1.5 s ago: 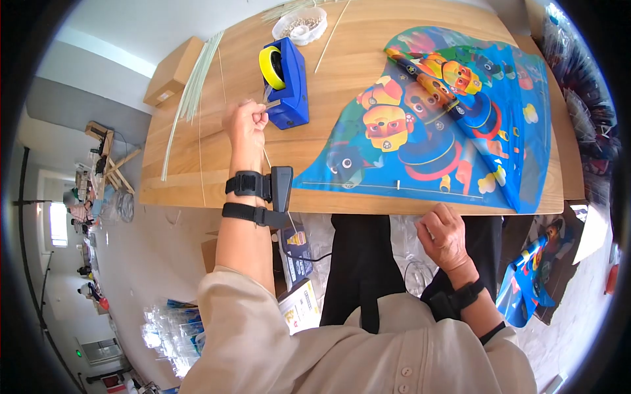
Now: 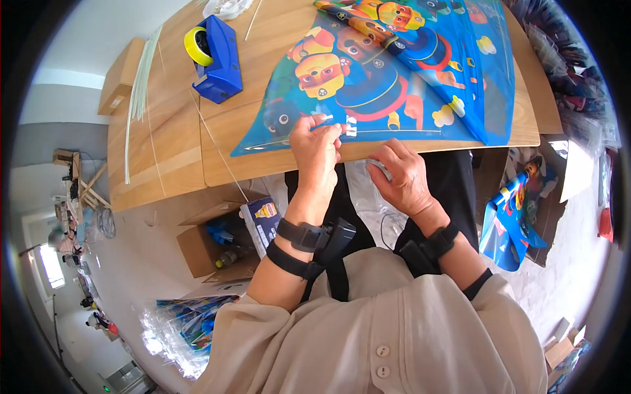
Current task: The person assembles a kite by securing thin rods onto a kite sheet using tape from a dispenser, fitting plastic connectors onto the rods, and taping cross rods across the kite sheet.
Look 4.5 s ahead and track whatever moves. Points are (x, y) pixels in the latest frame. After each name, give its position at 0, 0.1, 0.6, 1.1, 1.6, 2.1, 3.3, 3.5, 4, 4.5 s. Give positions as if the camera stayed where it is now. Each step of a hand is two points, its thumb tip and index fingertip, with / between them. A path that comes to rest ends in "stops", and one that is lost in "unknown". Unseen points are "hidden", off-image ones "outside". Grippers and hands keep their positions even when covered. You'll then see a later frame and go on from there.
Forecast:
blue cartoon-printed kite sheet: (385, 84) (385, 84) (385, 84) (385, 84) (385, 84) (385, 84) (385, 84) (385, 84) (406, 65) (402, 64)
rolled-up blue printed kite: (414, 57) (414, 57) (414, 57) (414, 57) (414, 57) (414, 57) (429, 37) (388, 14) (522, 218) (522, 218)
piece of clear tape: (335, 122) (337, 123) (340, 127) (314, 134) (318, 135) (316, 133) hidden hidden hidden hidden
left hand: (338, 125)/(327, 118) (339, 126)/(328, 119) (341, 127)/(332, 120) (311, 133)/(317, 133) (314, 137)/(322, 137) (315, 138)/(316, 131) (327, 168)/(322, 125) (326, 169)/(322, 125) (275, 119)/(262, 110) (292, 106)/(280, 102)
right hand: (374, 169)/(379, 160) (374, 168)/(375, 153) (362, 170)/(361, 140) (352, 168)/(357, 130) (347, 171)/(339, 144) (338, 174)/(337, 146) (456, 64)/(469, 65) (440, 73)/(449, 72) (510, 115)/(524, 111) (502, 97)/(508, 95)

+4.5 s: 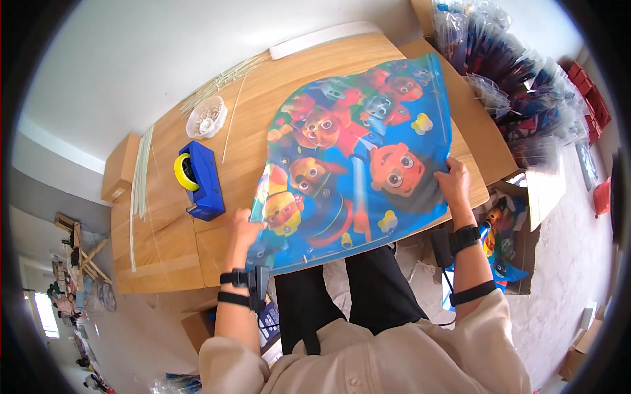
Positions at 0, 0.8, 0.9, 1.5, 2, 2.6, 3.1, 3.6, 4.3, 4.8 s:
blue cartoon-printed kite sheet: (357, 160) (338, 186) (339, 190) (343, 184) (349, 182) (355, 179) (339, 194) (332, 179) (323, 177) (323, 177)
left hand: (264, 224)/(255, 221) (318, 297)/(319, 279) (323, 296)/(325, 278) (352, 285)/(348, 273) (340, 309)/(341, 301) (267, 193)/(254, 193) (248, 217)/(238, 218) (337, 239)/(319, 208) (279, 251)/(260, 228) (136, 219)/(138, 221)
right hand: (438, 175)/(445, 169) (442, 185)/(454, 181) (439, 230)/(438, 230) (394, 248)/(393, 241) (400, 250)/(399, 247) (406, 247)/(407, 241) (394, 262)/(393, 258) (349, 233)/(355, 200) (329, 219)/(320, 192) (273, 242)/(266, 213)

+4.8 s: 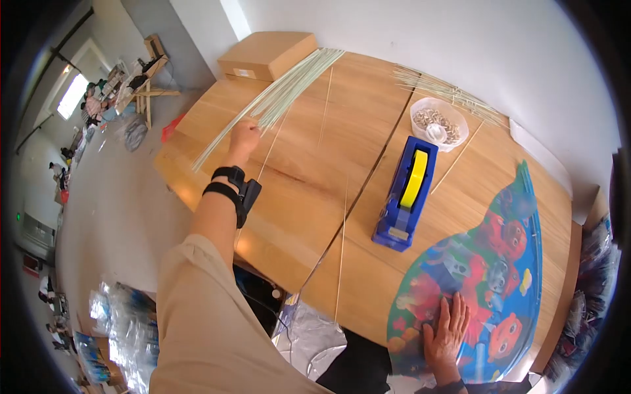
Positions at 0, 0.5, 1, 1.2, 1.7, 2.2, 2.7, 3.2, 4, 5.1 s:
clear plastic bowl of connectors: (439, 124) (439, 124) (439, 124) (439, 124) (439, 124) (437, 124) (493, 174) (487, 336) stops
thin white rod: hidden hidden hidden (295, 72) (463, 221) (434, 219) (445, 222) (452, 288) (455, 293) (447, 290)
left hand: (259, 129)/(258, 133) (264, 114)/(258, 115) (267, 111)/(265, 113) (267, 112)/(267, 116) (361, 323)/(360, 329) (357, 352)/(357, 356) (354, 353)/(355, 356) (370, 344)/(367, 345) (416, 323)/(418, 319) (266, 197)/(267, 199)
right hand: (428, 327)/(448, 301) (428, 322)/(446, 293) (430, 323)/(449, 294) (429, 329)/(448, 300) (493, 275)/(485, 268) (455, 156)/(458, 142) (501, 210)/(501, 213) (477, 374)/(481, 370) (477, 381)/(482, 377) (466, 381)/(467, 378)

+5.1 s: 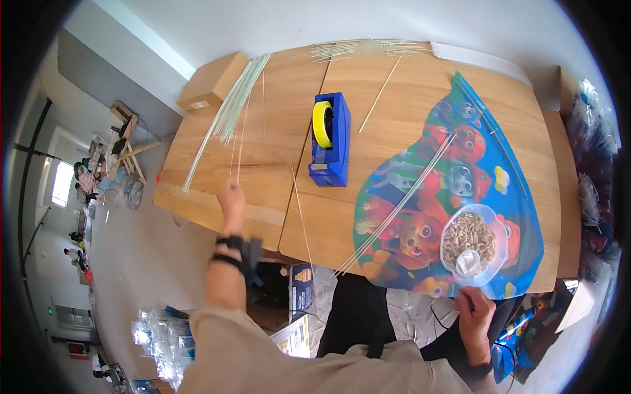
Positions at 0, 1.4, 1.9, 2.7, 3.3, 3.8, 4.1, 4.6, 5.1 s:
thin white rod: (396, 205) (417, 218) (408, 221) (464, 266) (461, 275) (402, 212) (392, 205) (399, 214) (399, 214)
thin white rod: hidden hidden hidden (408, 227) (408, 227) (408, 227) (408, 227) (410, 221) (447, 250)
left hand: (234, 185)/(237, 188) (383, 245)/(381, 244) (378, 250)/(380, 251) (380, 299)/(380, 298) (370, 302)/(373, 300) (371, 238)/(368, 241) (364, 225)/(361, 226) (391, 237)/(389, 238) (382, 289)/(384, 286)
right hand: (463, 296)/(462, 292) (480, 237)/(479, 237) (471, 223)/(472, 224) (512, 224)/(507, 220) (509, 233)/(503, 232) (469, 236)/(467, 233) (483, 220)/(482, 219) (474, 223)/(472, 221) (502, 225)/(500, 222)

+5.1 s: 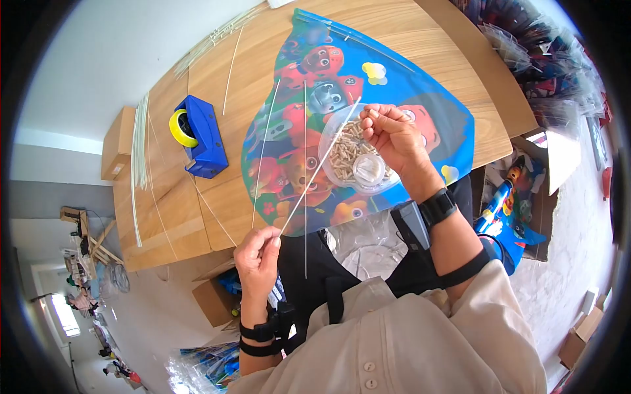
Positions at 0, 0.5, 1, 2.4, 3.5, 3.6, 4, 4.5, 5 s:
clear plastic bowl of connectors: (359, 150) (359, 150) (359, 150) (359, 150) (359, 150) (359, 150) (359, 150) (365, 148) (337, 126)
thin white rod: (317, 169) (323, 183) (264, 163) (269, 165) stops
thin white rod: (306, 179) (306, 179) (306, 179) (325, 171) (329, 176) (328, 176) (333, 168) (274, 159) (274, 120)
left hand: (275, 238)/(276, 234) (278, 243)/(280, 238) (261, 193)/(260, 192) (280, 238)/(279, 236) unknown
right hand: (374, 111)/(370, 109) (378, 112)/(373, 105) (349, 144)/(348, 141) (374, 110)/(370, 110) (378, 106)/(371, 107) (377, 108)/(370, 108) (354, 136)/(350, 138) (406, 150)/(419, 154) (377, 129)/(383, 133)

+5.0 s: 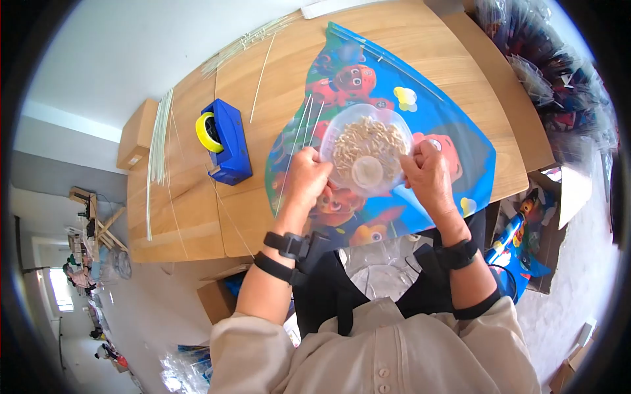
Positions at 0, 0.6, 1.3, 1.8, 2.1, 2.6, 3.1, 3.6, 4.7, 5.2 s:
clear plastic bowl of connectors: (367, 150) (245, 70) (233, 76) stops
thin white rod: (292, 158) (292, 158) (292, 158) (288, 142) (286, 95) (291, 74) (275, 99) stops
thin white rod: (312, 138) (312, 138) (312, 138) hidden hidden hidden (390, 185) (375, 195) (394, 173) (412, 169)
left hand: (327, 165)/(327, 164) (254, 79)/(247, 84) (286, 156)/(278, 158) (283, 176)/(278, 176) (281, 116)/(278, 117) (280, 92)/(283, 87) (354, 192)/(357, 189) (320, 204)/(320, 198) (345, 190)/(344, 187) (351, 185)/(351, 183)
right hand: (406, 159)/(411, 163) (380, 188)/(379, 179) (381, 189)/(380, 184) (380, 191)/(381, 187) (381, 189)/(382, 185) (382, 188)/(383, 184) (428, 189)/(430, 179) (412, 198)/(412, 189) (413, 169)/(422, 164) (415, 168)/(427, 162)

